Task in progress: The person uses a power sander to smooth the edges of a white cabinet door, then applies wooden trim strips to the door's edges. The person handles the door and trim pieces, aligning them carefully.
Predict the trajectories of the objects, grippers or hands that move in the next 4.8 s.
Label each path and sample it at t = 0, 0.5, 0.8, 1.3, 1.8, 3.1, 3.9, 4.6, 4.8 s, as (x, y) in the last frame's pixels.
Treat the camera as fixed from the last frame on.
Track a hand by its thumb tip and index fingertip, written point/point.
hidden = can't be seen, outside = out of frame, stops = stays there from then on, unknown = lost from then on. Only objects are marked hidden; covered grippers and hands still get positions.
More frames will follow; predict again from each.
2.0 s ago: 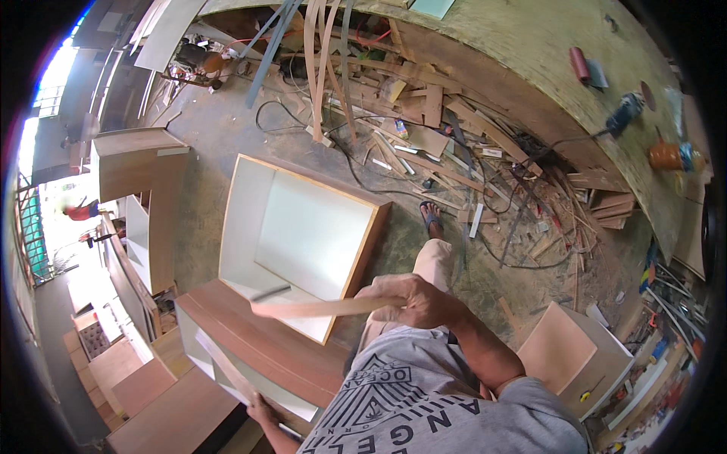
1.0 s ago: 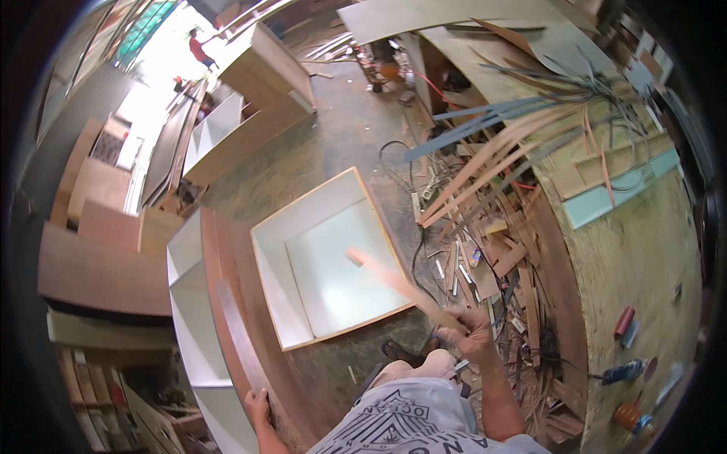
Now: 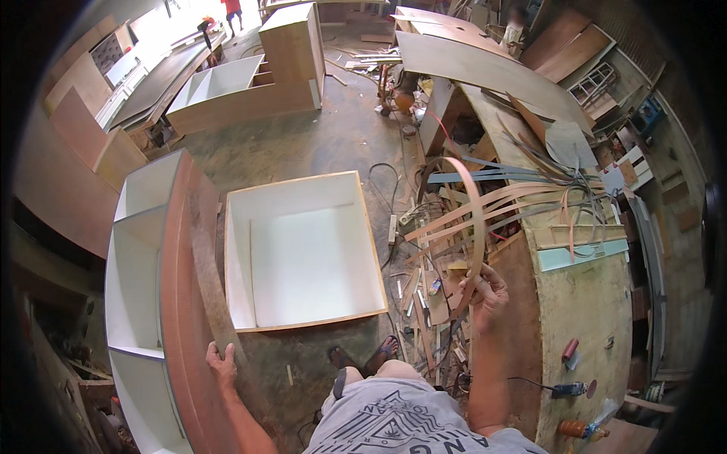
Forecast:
thin curling wood veneer trim strip: (477, 210) (429, 182) (415, 165) (408, 157) (377, 142) (395, 162) (346, 212) (371, 217) (376, 207)
long wood veneer trim strip with brown glued back: (218, 301) (221, 319) (221, 362) (255, 310) (247, 296) (245, 323) (360, 389) (360, 345) (359, 318)
long wood veneer trim strip with mottled brown back: (209, 303) (213, 321) (213, 365) (247, 315) (240, 300) (240, 330) (360, 398) (360, 354) (358, 326)
left hand: (230, 346)/(225, 342) (232, 354)/(229, 351) (232, 384)/(231, 383) (266, 339)/(263, 335) (255, 317)/(245, 313) (271, 322)/(246, 340) (377, 367)/(366, 405) (362, 355)/(356, 368) (375, 342)/(370, 346)
right hand: (478, 276)/(475, 266) (436, 220)/(431, 211) (421, 189)/(416, 182) (418, 177)/(412, 173) (386, 164)/(382, 160) (391, 138)/(378, 134) (370, 192)/(357, 193) (379, 199)/(371, 204) (383, 190)/(378, 195)

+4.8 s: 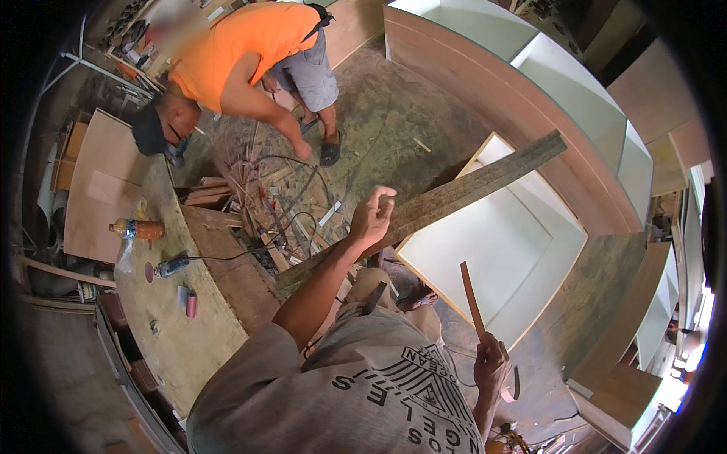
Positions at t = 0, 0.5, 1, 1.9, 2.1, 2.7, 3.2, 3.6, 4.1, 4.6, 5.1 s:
thin curling wood veneer trim strip: (479, 326) (456, 326) (419, 347) (517, 380) (502, 362) (464, 328) (451, 304) (451, 309) (446, 304) stops
long wood veneer trim strip with brown glued back: (420, 213) (478, 279) (447, 274) (479, 258) (457, 267) (414, 248) (411, 245) (406, 256) (405, 256) stops
long wood veneer trim strip with mottled brown back: (416, 205) (476, 278) (447, 269) (477, 252) (455, 263) (410, 246) (408, 243) (402, 253) stops
left hand: (390, 202)/(391, 197) (426, 276)/(417, 258) (401, 259)/(396, 245) (446, 267)/(430, 260) (435, 277)/(417, 272) (398, 261)/(381, 264) (395, 254)/(385, 254) (391, 258)/(382, 259) (391, 255)/(384, 257) (390, 255)/(380, 259) (387, 256)/(379, 262)
right hand: (485, 346)/(486, 338) (457, 337)/(458, 325) (411, 344)/(417, 323) (540, 401)/(549, 393) (541, 396)/(549, 388) (515, 370)/(516, 365) (494, 351)/(496, 344) (488, 351)/(490, 345) (490, 346)/(491, 340) stops

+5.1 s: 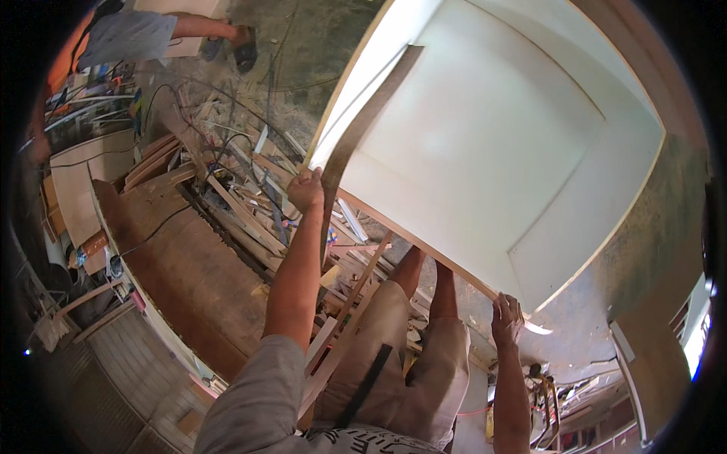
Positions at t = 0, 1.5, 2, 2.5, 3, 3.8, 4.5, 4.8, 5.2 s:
thin curling wood veneer trim strip: (420, 244) (421, 256) (426, 260) (425, 259) (423, 257) (426, 261) (413, 249) stops
long wood veneer trim strip with brown glued back: (341, 161) (321, 157) (319, 156) (323, 157) (315, 157) (320, 155) (326, 175) (323, 175) (325, 169)
long wood veneer trim strip with mottled brown back: (335, 159) (318, 155) (317, 154) (319, 154) (312, 155) (316, 151) (320, 173) (318, 173) (319, 167)
left hand: (318, 170)/(308, 183) (304, 167)/(301, 182) (301, 166)/(300, 180) (303, 165)/(301, 181) (300, 166)/(298, 180) (301, 165)/(300, 180) (308, 172)/(301, 184) stops
right hand: (496, 303)/(501, 294) (489, 302)/(494, 292) (488, 302)/(495, 291) (508, 314)/(514, 303) (509, 312)/(512, 302) (487, 324)/(496, 319) (521, 305)/(515, 309) stops

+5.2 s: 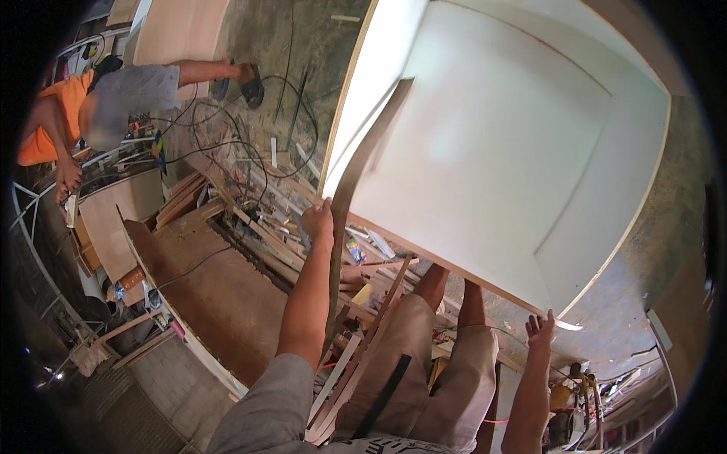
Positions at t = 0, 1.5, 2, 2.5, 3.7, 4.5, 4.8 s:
thin curling wood veneer trim strip: (441, 262) (482, 289) stops
long wood veneer trim strip with brown glued back: (345, 193) (629, 420) hidden hidden hidden hidden hidden
right hand: (553, 311)/(545, 316) (609, 447)/(611, 441) unknown

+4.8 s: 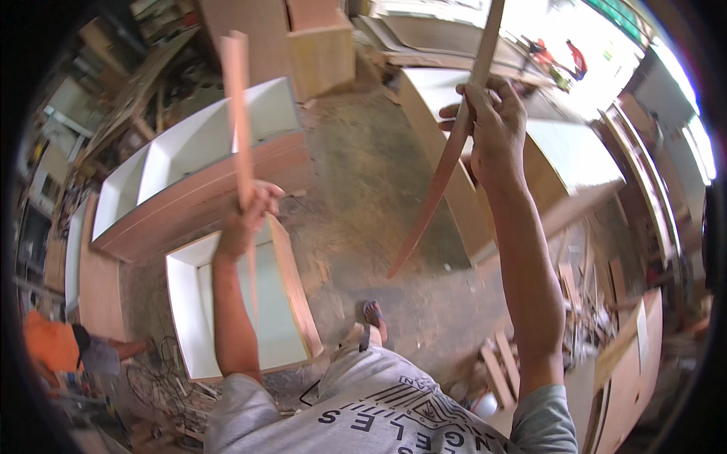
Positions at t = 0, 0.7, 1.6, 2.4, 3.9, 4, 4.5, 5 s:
long wood veneer trim strip with brown glued back: (465, 119) (297, 124) (198, 157) (153, 188) (170, 186) (173, 188) (195, 200) (223, 204)
long wood veneer trim strip with mottled brown back: (245, 182) (266, 182) (222, 199) (200, 201) (199, 198) (200, 200) (212, 204) (265, 188)
left hand: (262, 191)/(274, 197) (293, 201)/(287, 206) (241, 183)/(244, 188) (224, 179)/(227, 187) (211, 173)/(217, 180) (214, 175)/(219, 184) (229, 181)/(233, 192) (267, 173)/(276, 183)
right hand: (469, 82)/(467, 84) (301, 54)/(299, 56) (154, 124)/(154, 126) (59, 193)/(59, 198) (173, 185)/(172, 189) (178, 186)/(174, 190) (159, 221)/(165, 222) (163, 251)/(167, 247)

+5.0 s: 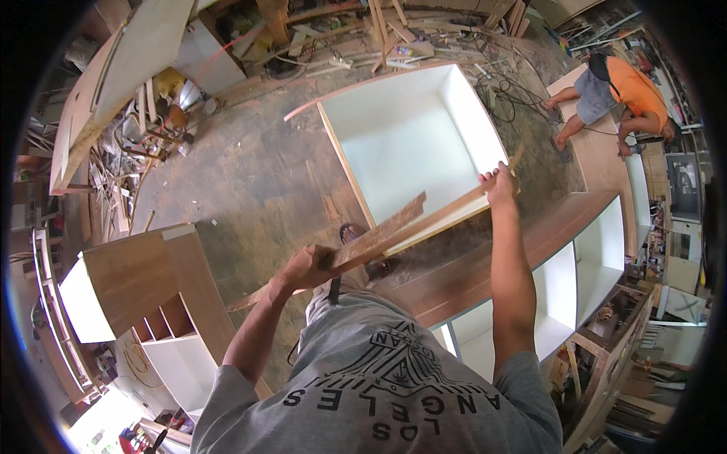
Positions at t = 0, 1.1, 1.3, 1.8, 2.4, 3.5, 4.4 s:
long wood veneer trim strip with brown glued back: (415, 229) (442, 254) (440, 254) (449, 242) (455, 233) (451, 233) (441, 238)
long wood veneer trim strip with mottled brown back: (346, 252) (359, 264) (358, 267) (354, 269) (358, 262) (356, 260) (366, 262)
left hand: (344, 271)/(334, 262) (363, 280)/(352, 285) (364, 280)/(355, 283) (359, 282)/(357, 284) (363, 273)/(360, 275) stops
right hand: (500, 162)/(497, 169) (522, 210)/(520, 214) (521, 208)/(518, 213) (511, 203)/(513, 213) (514, 199)/(517, 210) (512, 200)/(518, 209) (472, 220)/(470, 232)

